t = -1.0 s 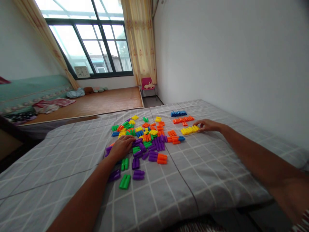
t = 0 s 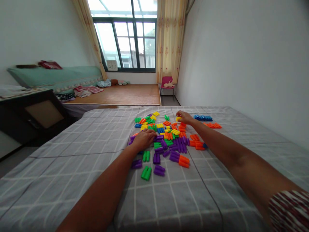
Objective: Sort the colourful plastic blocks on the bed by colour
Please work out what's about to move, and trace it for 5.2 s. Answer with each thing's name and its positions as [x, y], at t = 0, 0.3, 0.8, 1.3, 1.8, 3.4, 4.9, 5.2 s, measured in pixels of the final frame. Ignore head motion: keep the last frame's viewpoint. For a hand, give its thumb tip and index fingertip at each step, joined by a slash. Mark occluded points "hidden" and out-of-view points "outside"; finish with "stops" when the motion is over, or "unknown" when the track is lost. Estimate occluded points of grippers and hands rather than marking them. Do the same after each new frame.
yellow plastic block: [179, 119] [189, 124] [199, 130] [212, 130] [218, 136] hidden hidden hidden
left hand: [155, 137]/[158, 137] [155, 138]/[158, 137] [155, 137]/[158, 136] [155, 137]/[158, 136] [155, 137]/[157, 136] [144, 132]/[145, 133] [145, 131]/[147, 130] [143, 128]/[148, 125]
right hand: [179, 121]/[176, 117] [189, 126]/[188, 124] [198, 133]/[193, 130] [214, 134]/[205, 127] [213, 141]/[205, 134] [157, 122]/[153, 118] [215, 128]/[218, 129] [187, 129]/[185, 128]

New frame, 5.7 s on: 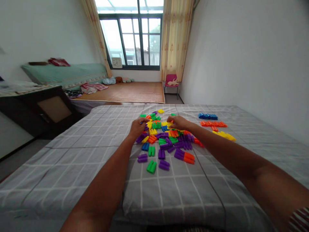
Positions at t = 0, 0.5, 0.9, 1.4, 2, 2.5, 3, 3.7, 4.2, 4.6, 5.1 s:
yellow plastic block: [167, 124] [224, 123] [228, 133] hidden hidden hidden hidden hidden hidden hidden hidden
orange plastic block: [148, 118] [148, 118] [148, 118] [148, 118] [148, 118] [148, 118] [155, 117] [227, 114] [223, 119] [224, 121] [221, 122]
left hand: [144, 123]/[149, 121] [148, 126]/[151, 125] [149, 126]/[152, 126] [144, 125]/[149, 124] [142, 128]/[143, 124] [140, 127]/[143, 126] [141, 127]/[143, 126] [140, 125]/[141, 124] [141, 124]/[142, 124] [150, 120]/[150, 119] [178, 121]/[180, 121]
right hand: [171, 128]/[167, 123] [221, 123]/[223, 123] [226, 132]/[230, 133] [212, 124]/[210, 124] [161, 126]/[159, 125] [151, 119]/[151, 119] [156, 121]/[154, 116] [222, 116]/[224, 113] [220, 121]/[220, 118] [220, 122]/[221, 118] [222, 120]/[221, 120]

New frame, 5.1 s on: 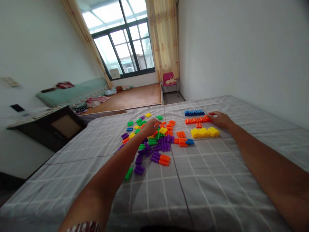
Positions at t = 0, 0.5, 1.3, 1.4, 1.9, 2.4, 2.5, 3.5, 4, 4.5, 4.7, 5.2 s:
blue plastic block: [190, 142] [190, 142] [180, 125] [177, 124] [188, 118] [176, 134] stops
orange plastic block: [182, 141] [182, 141] [174, 125] [171, 125] [177, 123] [181, 115] [189, 114] hidden hidden hidden hidden hidden
orange plastic block: hidden hidden hidden hidden hidden hidden hidden hidden hidden [135, 147] [135, 142] [157, 133]
right hand: [207, 116]/[209, 116] [219, 111]/[215, 113] [219, 110]/[215, 112] [220, 109]/[215, 112] [185, 122]/[182, 116] [205, 107]/[201, 107] [220, 107]/[218, 108] [210, 112]/[207, 115] [216, 112]/[214, 113] [217, 113]/[213, 111] [217, 113]/[213, 111] [219, 112]/[215, 111]

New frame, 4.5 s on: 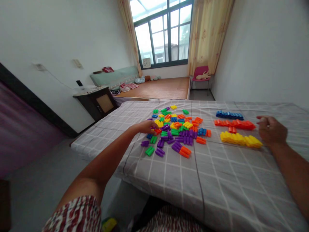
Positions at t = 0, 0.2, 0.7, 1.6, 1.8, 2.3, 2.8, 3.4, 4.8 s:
orange plastic block: [157, 131] [158, 127] [181, 124] [229, 117] [229, 118] [227, 118] hidden hidden hidden
left hand: [156, 132]/[159, 130] [160, 130]/[161, 126] [170, 116]/[169, 114] [223, 117]/[235, 118] [224, 115]/[237, 117] [227, 121]/[231, 118] [207, 109]/[208, 107] [175, 126]/[178, 124] [190, 120]/[194, 119]
right hand: [263, 120]/[257, 117] [264, 120]/[258, 117] [267, 120]/[261, 117] [256, 117]/[249, 117] [255, 117]/[247, 117] [257, 117]/[248, 120] [264, 114]/[260, 110] [192, 123]/[187, 121] [201, 129]/[201, 127]

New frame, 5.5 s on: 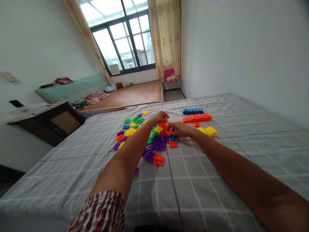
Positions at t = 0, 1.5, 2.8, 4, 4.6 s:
orange plastic block: [166, 120] [182, 116] [190, 112] [184, 117] [184, 117]
orange plastic block: [167, 132] [198, 119] hidden hidden hidden
left hand: [166, 121]/[169, 118] [183, 122]/[183, 117] [189, 114]/[189, 110] [184, 118]/[183, 116] [186, 122]/[184, 116]
right hand: [170, 135]/[168, 132] [200, 123]/[196, 118] [203, 111]/[200, 109] [204, 111]/[201, 109] [210, 116]/[207, 113]

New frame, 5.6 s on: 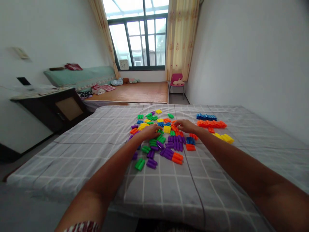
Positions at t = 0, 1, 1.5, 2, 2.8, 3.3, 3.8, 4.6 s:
orange plastic block: [174, 127] [182, 125] [220, 117] [217, 122] hidden hidden hidden hidden
orange plastic block: hidden [174, 123] [174, 123] [174, 123] [177, 126] [195, 134] [213, 124] [220, 128]
left hand: [160, 134]/[163, 130] [157, 132]/[159, 127] [148, 123]/[151, 122] [146, 123]/[149, 122] [149, 128]/[153, 127] stops
right hand: [179, 127]/[174, 126] [182, 127]/[181, 122] [221, 120]/[217, 114] [218, 123]/[212, 118] [177, 130]/[173, 127] [198, 139]/[191, 134] [211, 122]/[214, 122] [224, 128]/[226, 128]

